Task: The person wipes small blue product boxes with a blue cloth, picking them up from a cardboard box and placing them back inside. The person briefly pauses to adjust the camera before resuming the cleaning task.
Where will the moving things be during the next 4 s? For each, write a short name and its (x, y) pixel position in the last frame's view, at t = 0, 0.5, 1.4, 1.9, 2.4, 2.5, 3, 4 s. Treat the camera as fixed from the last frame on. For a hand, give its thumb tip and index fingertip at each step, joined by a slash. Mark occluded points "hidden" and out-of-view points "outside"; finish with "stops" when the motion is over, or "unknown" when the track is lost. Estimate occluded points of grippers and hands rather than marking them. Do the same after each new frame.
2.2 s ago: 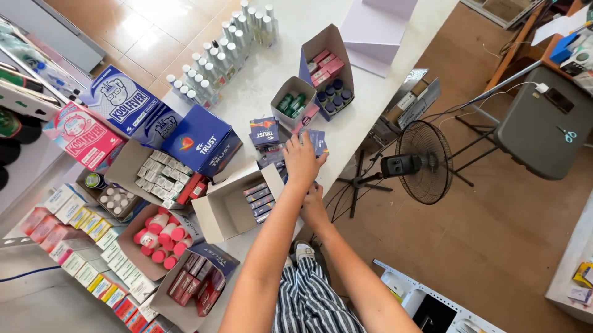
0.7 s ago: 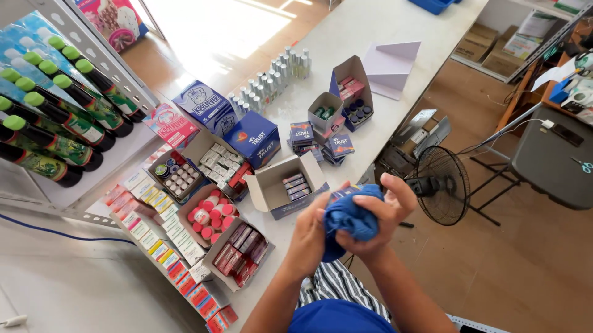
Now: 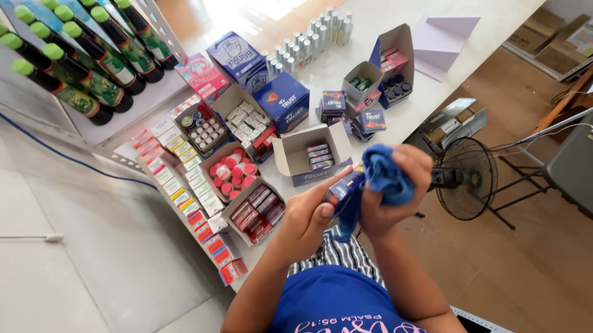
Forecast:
blue cloth: (382, 180) (349, 196) (334, 202) (291, 198) (310, 197) (326, 179) (308, 219) (323, 192)
small blue Trust box: (344, 190) (320, 200) (315, 201) (298, 202) (280, 202) (295, 208) (293, 207) (289, 204)
left hand: (333, 200)/(345, 167) (319, 208)/(326, 189) (301, 199)/(340, 154) (261, 199)/(285, 153) (260, 207)/(294, 145) (269, 214)/(304, 152) (269, 205)/(337, 164) (277, 200)/(317, 158)
right hand: (360, 185)/(396, 164) (334, 194)/(351, 173) (322, 201)/(336, 189) (291, 210)/(283, 193) (283, 219)/(291, 198) (298, 200)/(307, 181) (287, 235)/(294, 214) (306, 209)/(319, 195)

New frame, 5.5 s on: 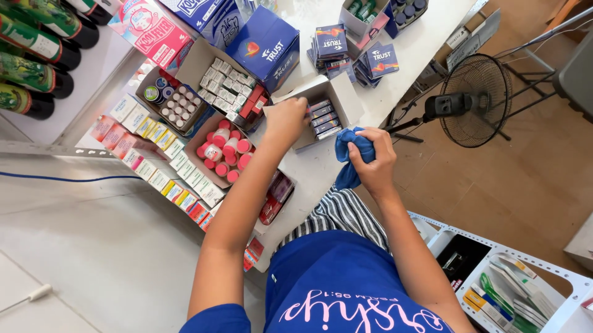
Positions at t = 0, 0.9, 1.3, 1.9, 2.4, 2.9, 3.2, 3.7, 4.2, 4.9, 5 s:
blue cloth: (352, 155) (328, 152) (327, 153) (330, 154) (369, 151) (412, 141) (413, 151) (455, 161) (448, 184) (365, 270) (363, 273)
small blue Trust box: (305, 110) (320, 97) stops
small blue Trust box: hidden hidden hidden hidden (363, 109) (363, 109) (367, 113) (425, 169) (418, 216) (374, 231) (368, 233)
left hand: (310, 118)/(301, 111) (309, 111)/(311, 100) (312, 106)/(313, 100) (316, 111)/(320, 97) (319, 113)/(316, 100) (369, 151)/(379, 126) (369, 122)/(369, 109) (412, 156)/(421, 135) (405, 205)/(407, 176) (375, 223)/(390, 180) (344, 240)/(394, 193)
right hand: (351, 144)/(360, 134) (326, 157)/(322, 132) (329, 158)/(323, 133) (328, 160)/(324, 135) (364, 147)/(370, 125) (418, 133)/(430, 123) (422, 143)/(430, 134) (461, 172)/(476, 153) (442, 192)/(454, 171) (367, 295)/(376, 275) (368, 295)/(371, 270)

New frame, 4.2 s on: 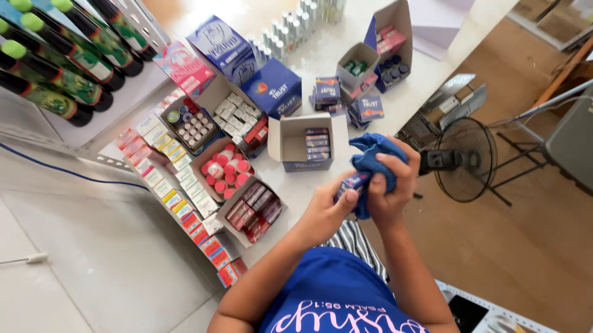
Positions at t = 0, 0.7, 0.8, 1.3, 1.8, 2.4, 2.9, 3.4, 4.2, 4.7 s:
blue cloth: (377, 165) (304, 221) (302, 224) (313, 189) (307, 229) (302, 207) (325, 200) (320, 231) (298, 261) (302, 257)
small blue Trust box: (352, 186) (318, 200) (314, 202) (292, 211) (279, 260) (296, 270) (282, 256) (284, 298) (263, 251) (270, 270)
left hand: (347, 185)/(358, 172) (322, 197)/(341, 170) (291, 201)/(339, 174) (287, 206)/(292, 186) (288, 212)/(295, 189) (305, 221)/(293, 203) (286, 208)/(282, 197) (311, 244)/(317, 214) (244, 197)/(272, 199) (244, 204)/(298, 213)
right hand: (373, 171)/(381, 154) (305, 246)/(312, 225) (305, 245)/(308, 221) (318, 204)/(305, 187) (311, 248)/(291, 205) (307, 232)/(310, 181) (335, 212)/(348, 172) (305, 258)/(312, 215) (288, 268)/(299, 256) (289, 288)/(306, 265)

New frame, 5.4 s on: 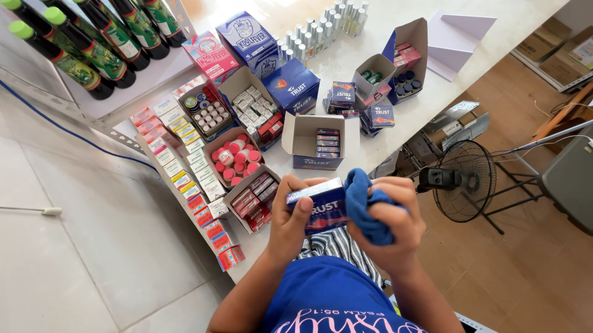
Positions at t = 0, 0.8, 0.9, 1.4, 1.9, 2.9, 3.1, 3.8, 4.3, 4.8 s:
blue cloth: (368, 206) (343, 228) (368, 213) (362, 203) (337, 214) (359, 195) (366, 190) (363, 198) (332, 208) (373, 194)
small blue Trust box: (320, 206) (331, 209) (328, 215) (322, 206) (333, 177) (336, 195) (335, 217) (286, 196) (335, 176) (323, 209)
left hand: (305, 199)/(310, 193) (299, 200)/(350, 182) (299, 201)/(349, 185) (324, 199)/(338, 161) (318, 166)/(331, 157) (324, 205)/(344, 156) (349, 221)/(355, 172) (268, 181)/(297, 170) (312, 194)/(328, 165) (316, 196)/(323, 183)
right hand: (342, 217)/(368, 211) (325, 220)/(345, 239) (335, 212)/(363, 225) (340, 209)/(375, 209) (331, 217)/(349, 235) (338, 197)/(363, 187) (355, 190)/(382, 180) (340, 212)/(366, 186) (318, 207)/(339, 199) (360, 220)/(387, 178)

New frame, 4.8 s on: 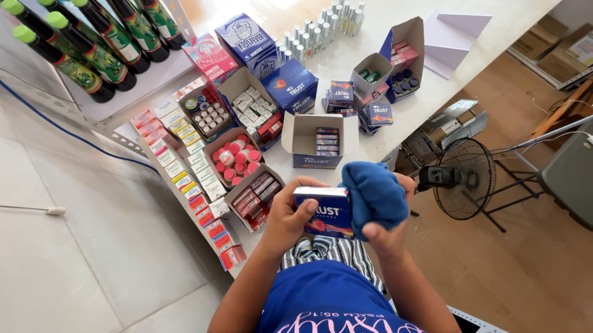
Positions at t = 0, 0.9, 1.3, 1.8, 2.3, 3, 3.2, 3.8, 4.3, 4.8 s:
blue cloth: (374, 196) (349, 204) (326, 224) (348, 195) (332, 223) (337, 196) (362, 186) (332, 192) (358, 150) (351, 146)
small blue Trust box: (324, 211) (305, 200) (299, 207) (316, 205) (318, 177) (308, 196) (310, 185) (317, 180) (310, 156) (308, 120)
left hand: (317, 199)/(325, 185) (267, 175)/(304, 180) (283, 183)/(327, 166) (301, 180)/(314, 178) (305, 178)/(313, 166) (320, 207)/(322, 184) (311, 191)/(311, 170) (309, 171)/(331, 156) (303, 138)/(304, 141) (313, 120)/(314, 116)
right hand: (362, 222)/(389, 180) (326, 220)/(360, 194) (310, 242)/(337, 215) (336, 205)/(348, 190) (328, 219)/(339, 222) (327, 212)/(338, 186) (344, 200)/(363, 177) (323, 200)/(339, 184) (353, 154)/(362, 141) (348, 149)/(354, 137)

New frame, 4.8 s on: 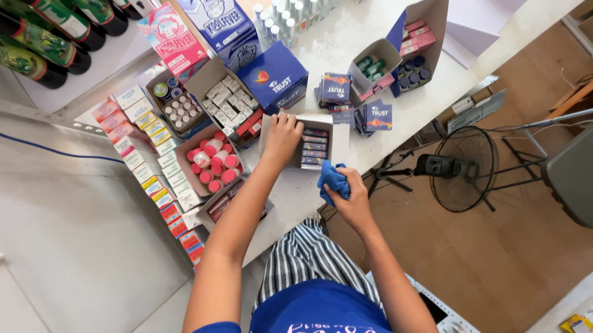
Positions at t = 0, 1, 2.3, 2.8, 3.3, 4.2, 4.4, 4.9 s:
blue cloth: (332, 182) (321, 169) (355, 167) (384, 164) (408, 160) (414, 301) (381, 309) outside
small blue Trust box: (343, 117) (343, 117) (343, 117) (340, 109) (385, 126) (343, 248) (338, 241) (322, 299)
left hand: (294, 132)/(297, 127) (302, 136)/(293, 117) (332, 124)/(330, 121) (352, 110)/(352, 103) (383, 148)/(387, 100) (315, 249)/(346, 217) (341, 252)/(339, 216) (283, 309)/(351, 251)
right hand: (327, 186)/(337, 172) (318, 178)/(322, 159) (348, 169)/(358, 155) (378, 162)/(389, 153) (401, 158)/(419, 150) (382, 315)/(428, 291) (346, 316)/(397, 315) (301, 332)/outside

